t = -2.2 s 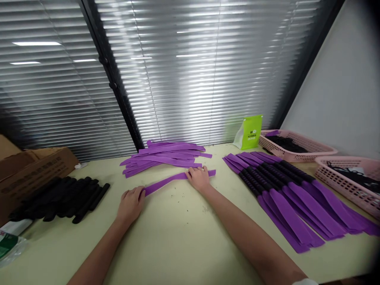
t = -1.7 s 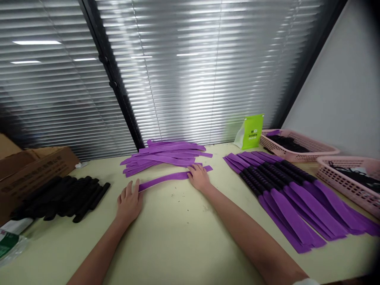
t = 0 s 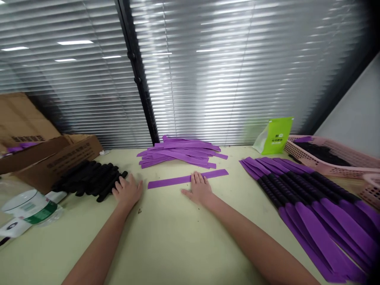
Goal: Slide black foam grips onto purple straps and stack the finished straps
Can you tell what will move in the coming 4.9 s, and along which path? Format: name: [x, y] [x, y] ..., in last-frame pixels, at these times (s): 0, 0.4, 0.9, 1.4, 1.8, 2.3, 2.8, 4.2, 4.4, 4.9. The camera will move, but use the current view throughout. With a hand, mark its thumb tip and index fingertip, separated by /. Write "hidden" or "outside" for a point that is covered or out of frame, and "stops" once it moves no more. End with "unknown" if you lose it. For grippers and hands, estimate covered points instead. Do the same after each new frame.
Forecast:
black foam grip: [118, 182] [120, 183] [125, 182] [131, 181] [144, 181] [157, 183] [155, 181] [151, 186] [156, 184] [168, 194]
left hand: [141, 181]/[132, 175] [142, 182]/[134, 176] [142, 182]/[135, 176] [143, 183]/[137, 173] [147, 179]/[146, 173] [150, 181]/[153, 180] [157, 186]/[161, 181] [153, 183]/[150, 177] [156, 183]/[157, 176] [158, 192]/[163, 183]

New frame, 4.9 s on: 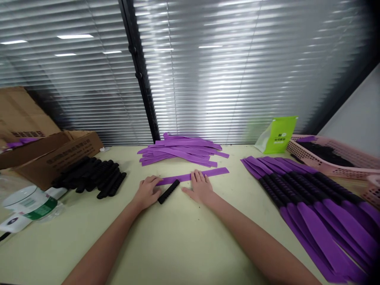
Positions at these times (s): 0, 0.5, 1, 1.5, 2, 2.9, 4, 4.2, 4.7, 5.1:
purple strap: [189, 177] [195, 180] [195, 180] [193, 179] [189, 180] [185, 180] stops
black foam grip: [169, 192] [174, 195] [180, 187] [186, 181] [208, 170] [202, 174] [215, 170] [217, 170] [220, 169] [221, 169]
left hand: [158, 189]/[163, 181] [162, 190]/[170, 188] [163, 187]/[161, 185] [164, 187]/[160, 190] [159, 183]/[157, 186] [151, 178]/[152, 180] [168, 191]/[170, 182] stops
right hand: [183, 186]/[192, 171] [169, 195]/[174, 195] [179, 188]/[180, 180] [186, 184]/[185, 180] [206, 173]/[208, 167] [199, 178]/[200, 170] [212, 174]/[213, 165] [215, 173]/[214, 164] [217, 171]/[218, 163] [219, 170]/[220, 164]

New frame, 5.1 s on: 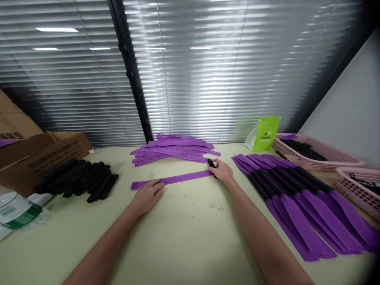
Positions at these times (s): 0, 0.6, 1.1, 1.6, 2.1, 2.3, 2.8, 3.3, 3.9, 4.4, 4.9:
purple strap: [177, 179] [167, 211] [165, 213] [172, 206] [183, 187] [183, 186] [184, 184] [185, 180] [188, 181] [186, 180] [182, 178]
black foam grip: [213, 167] [219, 163] [213, 164] [180, 183] [179, 181] [175, 187] [224, 167] [226, 167] [180, 183] [178, 184] [214, 167]
left hand: [163, 189]/[165, 184] [166, 202]/[163, 200] [168, 209]/[179, 199] [169, 214]/[172, 189] [165, 193]/[161, 179] [164, 193]/[159, 178] [161, 191]/[154, 177] [154, 183]/[148, 182] [160, 188]/[154, 188] [163, 189]/[158, 194] [154, 183]/[152, 188]
right hand: [212, 168]/[212, 162] [219, 161]/[220, 156] [214, 163]/[215, 157] [180, 187]/[177, 178] [180, 184]/[179, 176] [175, 190]/[175, 183] [221, 169]/[222, 163] [223, 168]/[223, 164] [180, 183]/[179, 182] [179, 187]/[179, 185] [215, 168]/[214, 167]

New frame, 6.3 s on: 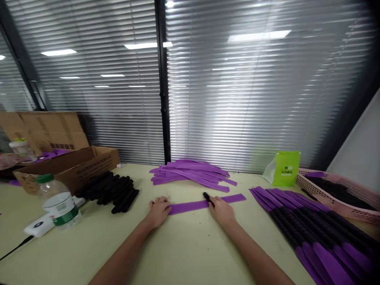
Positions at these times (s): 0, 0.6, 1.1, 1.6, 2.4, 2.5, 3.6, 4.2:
black foam grip: [210, 200] [244, 199] [239, 201] [186, 212] [250, 207] stops
left hand: [170, 207]/[169, 213] [165, 204]/[165, 207] [170, 208]/[169, 206] [171, 212]/[169, 211] [169, 205]/[170, 200] stops
right hand: [213, 202]/[210, 201] [244, 199]/[244, 197] [240, 204]/[240, 201] [189, 215]/[188, 209] [248, 207]/[248, 204] stops

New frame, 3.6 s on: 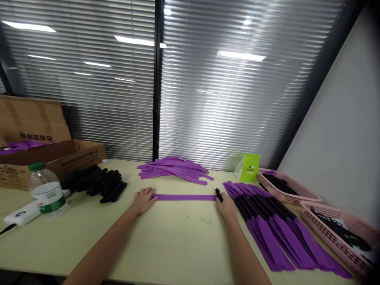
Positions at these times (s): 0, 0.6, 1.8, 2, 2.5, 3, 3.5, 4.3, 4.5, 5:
black foam grip: [220, 196] [220, 197] [219, 197] [219, 197] [220, 197] [220, 197] [218, 197] [220, 196] [211, 197] [161, 203]
left hand: [156, 197]/[156, 190] [156, 196]/[156, 190] [157, 197]/[156, 190] [156, 196]/[156, 190] [157, 196]/[156, 190] [156, 196]/[156, 190] [157, 197]/[156, 190] [157, 206]/[157, 189] [156, 205]/[157, 188] [159, 205]/[165, 197]
right hand: [218, 198]/[220, 194] [218, 198]/[220, 194] [218, 198]/[220, 194] [218, 198]/[220, 194] [218, 198]/[220, 194] [218, 198]/[220, 194] [216, 199]/[217, 195] [219, 197]/[219, 196] [209, 199]/[209, 195] [177, 212]/[176, 201]

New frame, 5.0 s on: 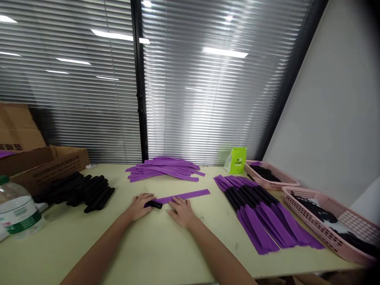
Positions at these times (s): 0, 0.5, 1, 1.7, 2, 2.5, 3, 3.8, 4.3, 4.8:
purple strap: [177, 197] [178, 196] [178, 196] [180, 197] [183, 199] [184, 202] [185, 203] [187, 205] [188, 208] [188, 208]
black foam grip: [153, 204] [154, 203] [154, 202] [154, 201] [158, 205] [145, 195] [149, 200] stops
left hand: [150, 207]/[157, 198] [151, 206]/[156, 197] [151, 205]/[156, 197] [154, 203]/[156, 200] [156, 206]/[159, 204] [150, 195]/[149, 194] [155, 199]/[156, 196] [154, 199]/[153, 198] stops
right hand: [168, 211]/[168, 201] [171, 211]/[170, 201] [171, 211]/[170, 201] [171, 211]/[171, 201] [164, 212]/[165, 200] [163, 200]/[160, 197] [171, 202]/[160, 189] [159, 203]/[155, 193] [159, 204]/[155, 195] [157, 207]/[154, 198]

